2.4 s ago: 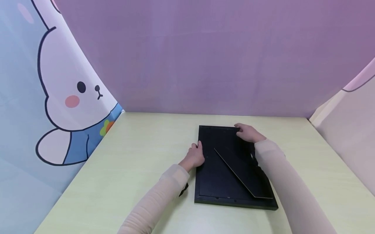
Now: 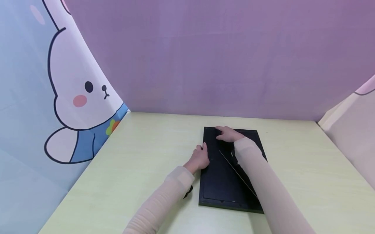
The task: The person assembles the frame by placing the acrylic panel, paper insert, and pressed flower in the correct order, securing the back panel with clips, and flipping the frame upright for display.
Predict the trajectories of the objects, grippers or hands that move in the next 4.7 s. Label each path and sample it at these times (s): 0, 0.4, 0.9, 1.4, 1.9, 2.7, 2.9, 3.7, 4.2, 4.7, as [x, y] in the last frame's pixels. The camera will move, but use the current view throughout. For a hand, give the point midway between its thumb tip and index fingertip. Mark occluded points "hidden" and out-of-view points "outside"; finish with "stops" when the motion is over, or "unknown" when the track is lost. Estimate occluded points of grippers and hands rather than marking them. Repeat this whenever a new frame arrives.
right hand: [215, 132] [214, 132] [216, 132] [215, 133] [215, 134] [217, 132] [220, 132] [233, 131] [241, 132] [246, 133]

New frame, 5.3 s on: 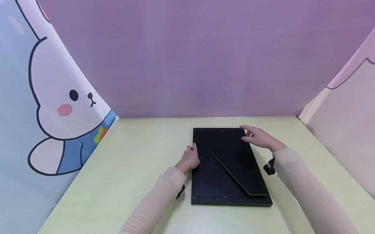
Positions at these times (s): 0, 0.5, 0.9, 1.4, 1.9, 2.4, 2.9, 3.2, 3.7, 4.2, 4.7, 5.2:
right hand: [240, 132] [244, 134] [246, 137] [251, 139] [252, 145] [252, 152] [248, 159] [248, 166] [249, 173] [250, 171] [249, 171] [248, 164]

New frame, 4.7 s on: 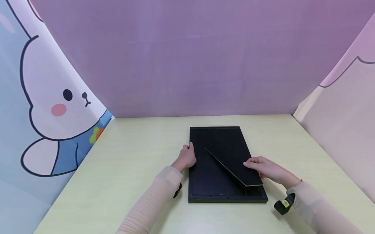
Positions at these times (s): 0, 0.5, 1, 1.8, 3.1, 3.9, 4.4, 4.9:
black picture frame with fold-out stand: [222, 161] [222, 161] [222, 161] [222, 161] [223, 163] [223, 163] [224, 159] [223, 152]
left hand: [191, 148] [191, 147] [191, 147] [191, 152] [191, 153] [191, 153] [191, 147] [189, 139]
right hand: [245, 168] [244, 162] [244, 161] [245, 162] [247, 166] [250, 167] [251, 168] [253, 169]

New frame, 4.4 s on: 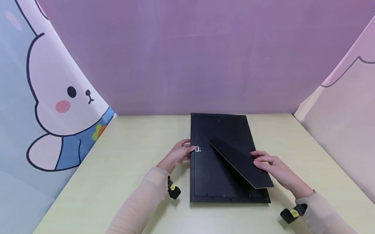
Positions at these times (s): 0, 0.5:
left hand: [193, 144] [191, 136]

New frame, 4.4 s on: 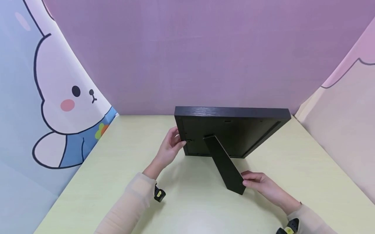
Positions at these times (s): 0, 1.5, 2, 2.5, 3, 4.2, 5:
right hand: [241, 182] [241, 195] [240, 194] [249, 174] [258, 157] [269, 135] [265, 132]

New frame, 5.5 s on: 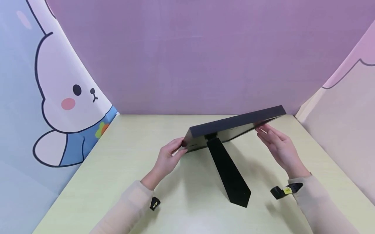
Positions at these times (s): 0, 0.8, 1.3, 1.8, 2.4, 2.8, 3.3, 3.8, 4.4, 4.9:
black picture frame with fold-out stand: [226, 131] [225, 139] [226, 140] [225, 139] [224, 141] [223, 141] [224, 142] [228, 144] [230, 148] [230, 149]
left hand: [186, 145] [193, 158] [193, 159] [184, 163] [183, 163] [182, 165] [185, 172] [193, 181] [201, 196] [203, 197]
right hand: [265, 128] [263, 124] [268, 120] [286, 107] [279, 106] [277, 105] [272, 99] [267, 92] [257, 92] [256, 93]

